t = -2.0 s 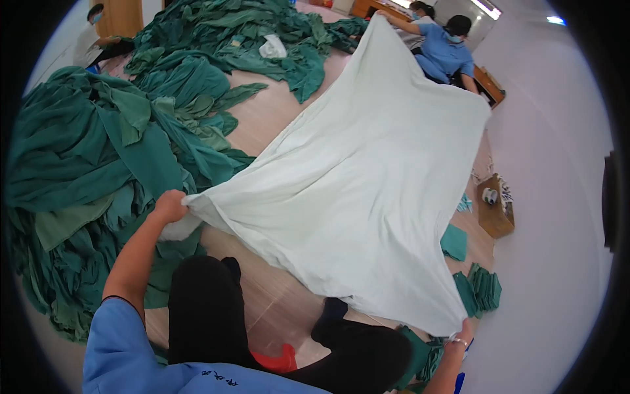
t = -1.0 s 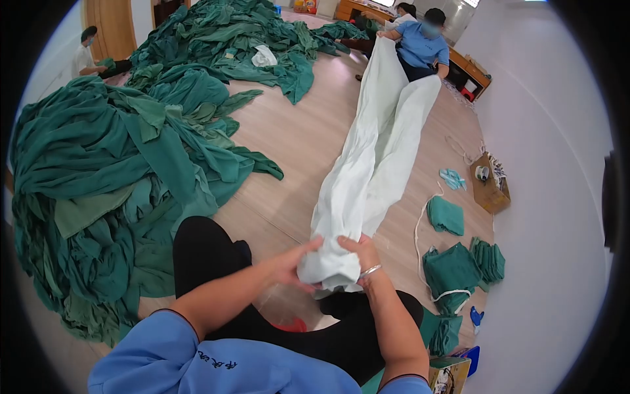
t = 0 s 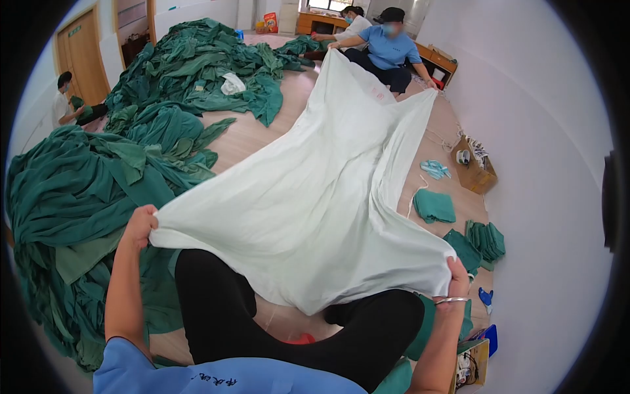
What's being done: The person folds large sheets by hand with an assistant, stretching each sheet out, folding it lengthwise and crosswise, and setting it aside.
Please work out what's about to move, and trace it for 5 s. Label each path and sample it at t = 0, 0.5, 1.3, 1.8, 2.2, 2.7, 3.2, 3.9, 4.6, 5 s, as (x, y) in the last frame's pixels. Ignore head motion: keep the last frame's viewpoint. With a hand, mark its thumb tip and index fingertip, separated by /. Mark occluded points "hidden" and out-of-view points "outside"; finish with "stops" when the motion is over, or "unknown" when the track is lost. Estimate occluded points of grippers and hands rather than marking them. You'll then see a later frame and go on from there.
large pale green sheet: (330, 192) (324, 192) (333, 143) (389, 185) (324, 202) (336, 205) (355, 166) (331, 156) (317, 192) (321, 241)
left hand: (156, 226)/(155, 220) (168, 222)/(169, 214) (314, 289)/(310, 270) (332, 300)/(330, 291) (258, 181)/(270, 166) (143, 226)/(148, 227) (194, 170)/(204, 173) (312, 233)/(316, 223) (312, 263)/(313, 253) (299, 239)/(299, 232)
right hand: (450, 258)/(442, 248) (410, 243)/(403, 235) outside/(505, 3) unknown

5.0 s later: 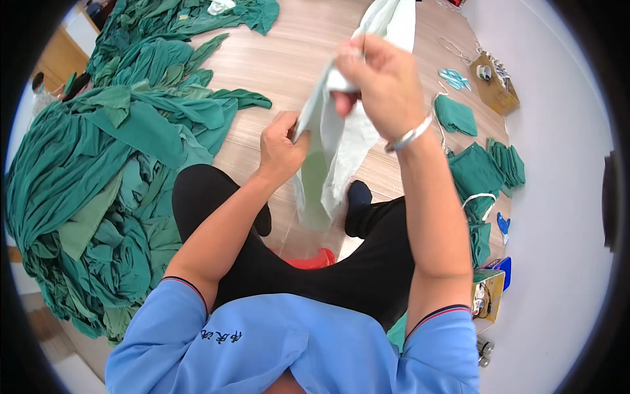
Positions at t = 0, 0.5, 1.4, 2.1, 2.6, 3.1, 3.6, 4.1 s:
large pale green sheet: (340, 133) (425, 57) (436, 100) (431, 59) (389, 60) (392, 40) (379, 30) (367, 9)
left hand: (311, 135)/(311, 127) (254, 152)/(256, 143) (303, 211)/(307, 209) (289, 190)/(292, 187) (310, 144)/(315, 155) (287, 120)/(300, 132) (285, 125)/(305, 136) (255, 96)/(270, 100)

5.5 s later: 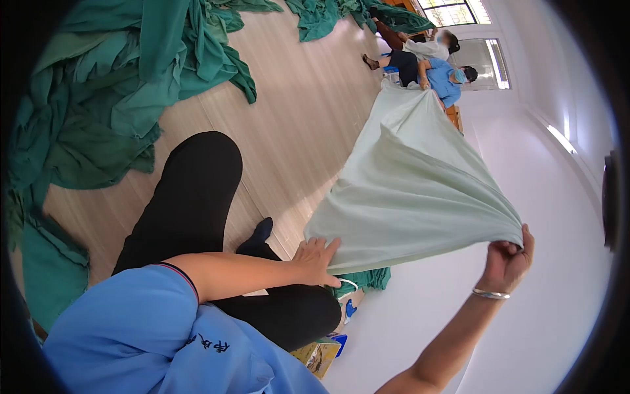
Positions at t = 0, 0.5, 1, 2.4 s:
large pale green sheet: (413, 182) (408, 204) (357, 171) (385, 196)
left hand: (335, 283)/(335, 242) (311, 288)/(319, 261) (280, 225)/(277, 209) (299, 104)/(311, 106)
right hand: (528, 228)/(525, 239) (525, 247)/(519, 241) (314, 134)/(316, 126) (373, 313)/(376, 307)

